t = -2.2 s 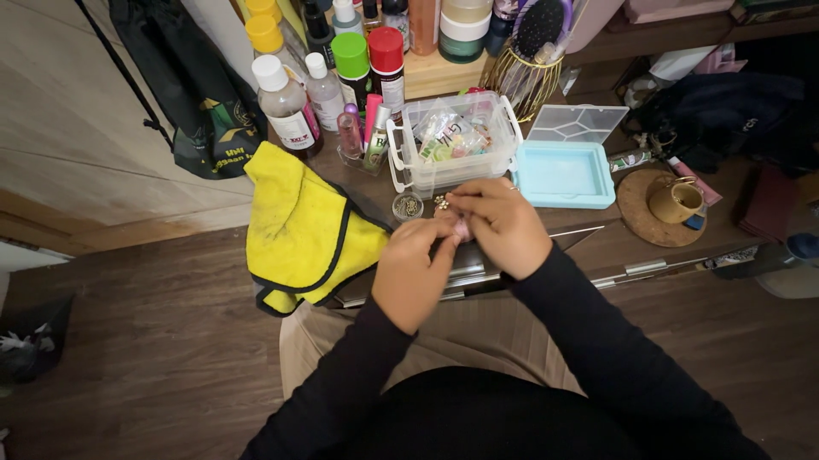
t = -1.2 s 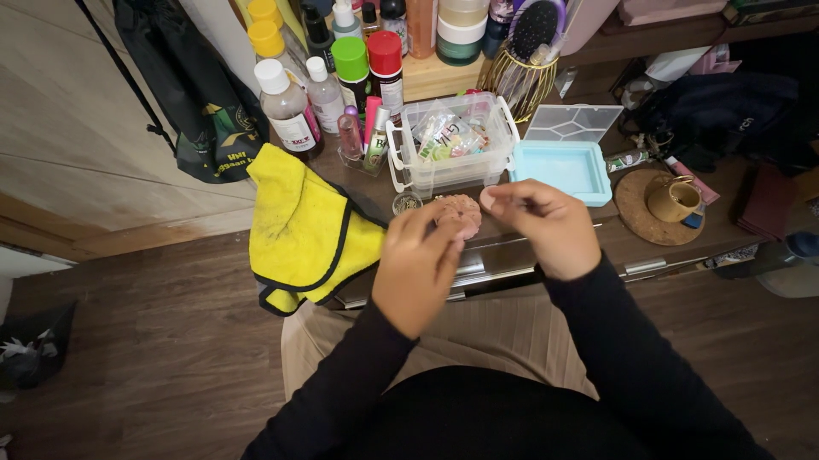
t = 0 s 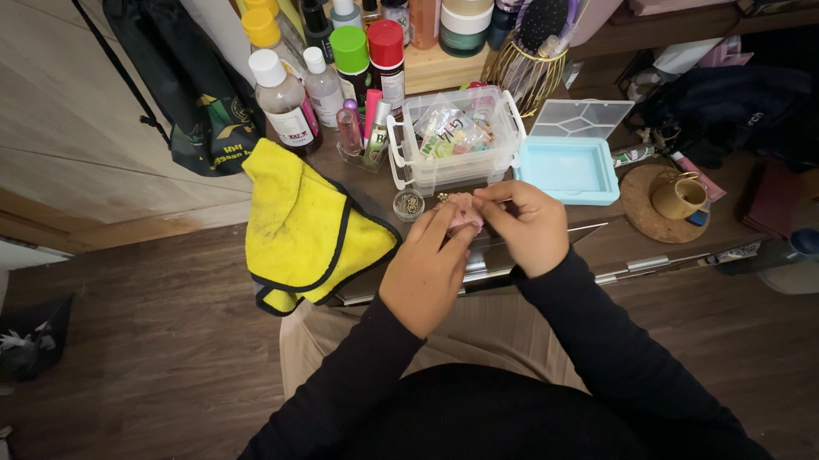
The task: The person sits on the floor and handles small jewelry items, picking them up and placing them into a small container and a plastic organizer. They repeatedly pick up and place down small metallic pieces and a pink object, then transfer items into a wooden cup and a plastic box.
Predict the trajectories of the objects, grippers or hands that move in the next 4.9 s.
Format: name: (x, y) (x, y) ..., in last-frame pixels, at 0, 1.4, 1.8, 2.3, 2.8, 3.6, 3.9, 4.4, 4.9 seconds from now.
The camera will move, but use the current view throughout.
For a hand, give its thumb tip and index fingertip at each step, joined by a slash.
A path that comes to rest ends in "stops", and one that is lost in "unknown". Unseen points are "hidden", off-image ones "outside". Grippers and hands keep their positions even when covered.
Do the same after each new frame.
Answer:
small clear jar of pins: (408, 204) (408, 204) (408, 204) (415, 210) (456, 263) (462, 278) (467, 286) (455, 260) (409, 203)
left hand: (466, 249)/(476, 226) (451, 240)/(473, 218) (422, 229)/(402, 177) (423, 224)/(392, 172) (474, 278)/(447, 212) (476, 298)/(455, 227) (480, 309)/(458, 240) (466, 280)/(456, 241) (419, 215)/(395, 186)
right hand: (477, 202)/(475, 191) (481, 213)/(470, 203) (497, 210)/(483, 197) (517, 205)/(501, 193) (482, 246)/(475, 249) (460, 257)/(485, 272) (466, 271)/(489, 281) (487, 253)/(486, 251) (493, 226)/(491, 232)

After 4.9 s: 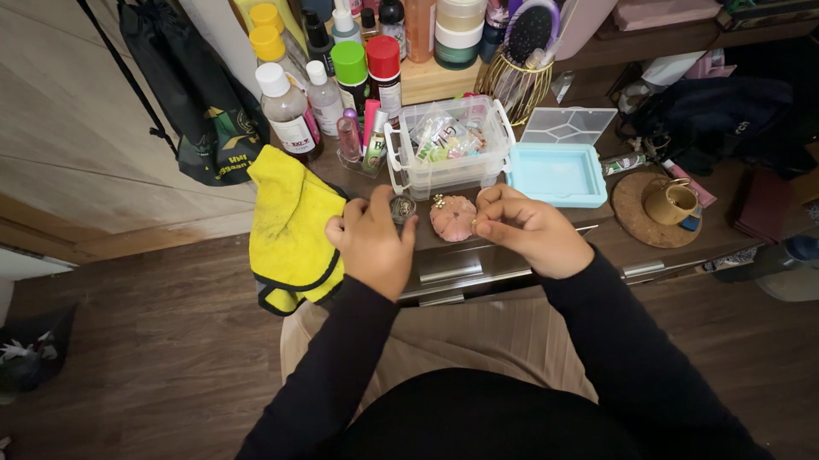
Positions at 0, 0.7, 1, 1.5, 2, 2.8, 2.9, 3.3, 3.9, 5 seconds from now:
pink pumpkin-shaped pincushion: (453, 217) (453, 217) (453, 217) (453, 217) (453, 217) (439, 222) (439, 221) (433, 219) (438, 217) (445, 220)
left hand: (412, 220)/(388, 192) (475, 241)/(466, 230) (466, 238)/(460, 235) (432, 228)/(435, 231) (443, 244)/(424, 219) (437, 242)/(432, 235) (439, 245)/(436, 239) (439, 245)/(436, 239) (444, 249)/(440, 243) (464, 266)/(466, 259)
right hand: (480, 229)/(478, 235) (467, 239)/(467, 245) (467, 243)/(468, 246) (483, 209)/(478, 208) (462, 209)/(460, 190) (446, 211)/(440, 205) (444, 212)/(438, 207) (441, 220)/(432, 219) (452, 230)/(440, 214) (468, 256)/(466, 253)

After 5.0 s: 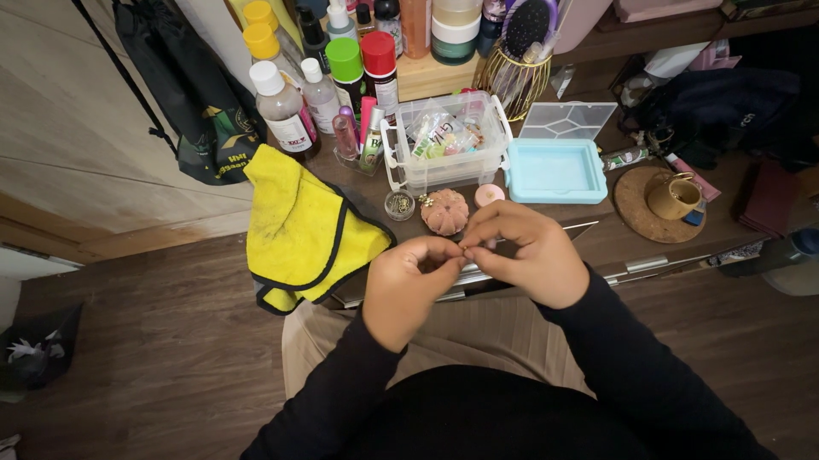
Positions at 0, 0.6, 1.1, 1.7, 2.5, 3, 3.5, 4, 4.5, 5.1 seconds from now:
small clear jar of pins: (399, 204) (399, 204) (399, 204) (391, 216) (442, 266) (460, 301) (456, 306) (460, 312) (467, 305) (390, 212)
left hand: (464, 262)/(466, 255) (456, 244)/(452, 238) (385, 236)/(354, 194) (391, 237)/(359, 192) (442, 289)/(434, 251) (456, 324)/(451, 268) (454, 325)/(443, 263) (461, 329)/(445, 274) (465, 328)/(447, 273) (399, 229)/(376, 197)
right hand: (467, 252)/(466, 249) (506, 238)/(497, 234) (644, 203)/(638, 197) (563, 236)/(567, 236) (643, 149)/(647, 147) (473, 261)/(480, 286) (458, 278)/(482, 299) (458, 287)/(482, 304) (470, 281)/(473, 290) (468, 207)/(471, 194)

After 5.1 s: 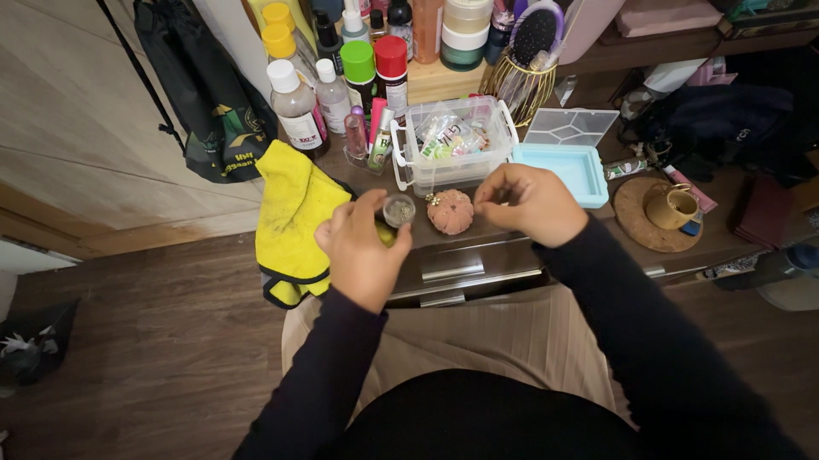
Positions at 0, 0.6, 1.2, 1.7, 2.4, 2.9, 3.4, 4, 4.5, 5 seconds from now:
small clear jar of pins: (398, 211) (409, 210) (409, 210) (409, 210) (409, 210) (409, 210) (409, 210) (429, 245) (474, 289) (481, 303)
left hand: (406, 229)/(383, 196) (424, 231)/(407, 199) (443, 231)/(423, 208) (441, 229)/(422, 208) (442, 229)/(422, 207) (444, 230)/(423, 207) (442, 233)/(408, 187) (439, 263)/(421, 235) (486, 315)/(470, 272) (494, 323)/(479, 284)
right hand: (475, 209)/(478, 196) (467, 195)/(460, 184) (448, 198)/(444, 190) (447, 202)/(442, 198) (454, 215)/(441, 211) (453, 211)/(442, 209) (450, 213)/(445, 211) (458, 226)/(453, 227) (492, 266)/(486, 279) (487, 271)/(498, 296)

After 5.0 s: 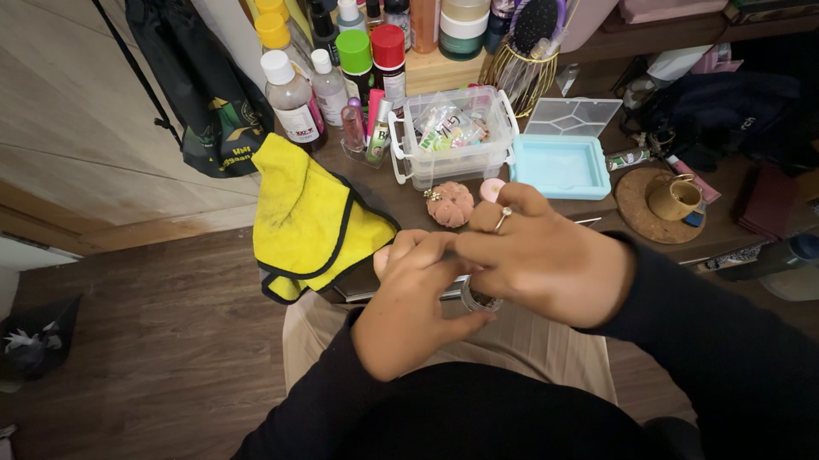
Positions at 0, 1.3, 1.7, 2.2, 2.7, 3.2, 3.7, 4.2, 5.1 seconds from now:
small clear jar of pins: (481, 295) (399, 203) (407, 199) stops
left hand: (494, 315)/(479, 276) (412, 217)/(386, 203) (426, 214)/(383, 188) (475, 223)/(467, 212) (466, 218)/(463, 215) (469, 224)/(466, 226) (473, 233)/(469, 234) (468, 232)/(468, 236) (459, 236)/(457, 241)
right hand: (488, 263)/(499, 288) (505, 215)/(503, 215) (491, 221)/(489, 220) (470, 227)/(470, 224) (469, 226)/(468, 223) (476, 225)/(475, 218) (477, 226)/(478, 222) (477, 229)/(479, 223) (474, 195)/(475, 191)

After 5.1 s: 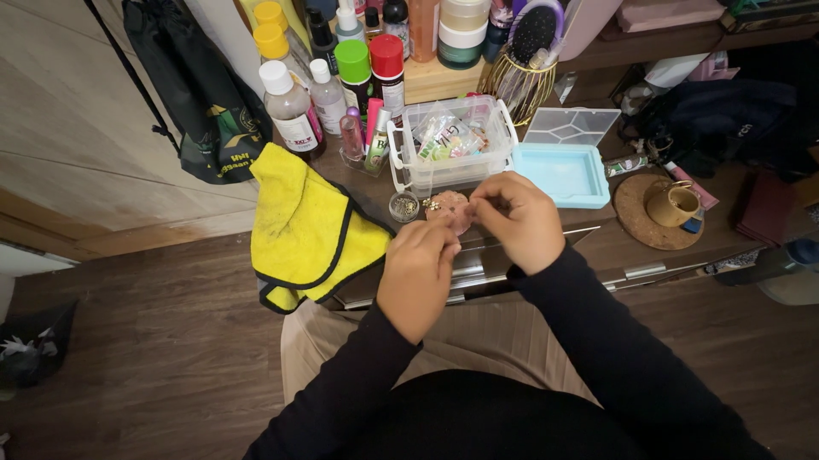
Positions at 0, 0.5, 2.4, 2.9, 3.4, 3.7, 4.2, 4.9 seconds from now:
left hand: (459, 243)/(456, 248) (457, 245)/(453, 251) (455, 251)/(453, 253) (456, 243)/(456, 246) (467, 242)/(466, 243) (451, 233)/(450, 229) (452, 226)/(450, 230) (452, 237)/(449, 236)
right hand: (473, 203)/(474, 198) (467, 206)/(466, 203) (266, 182)/(264, 180) unknown

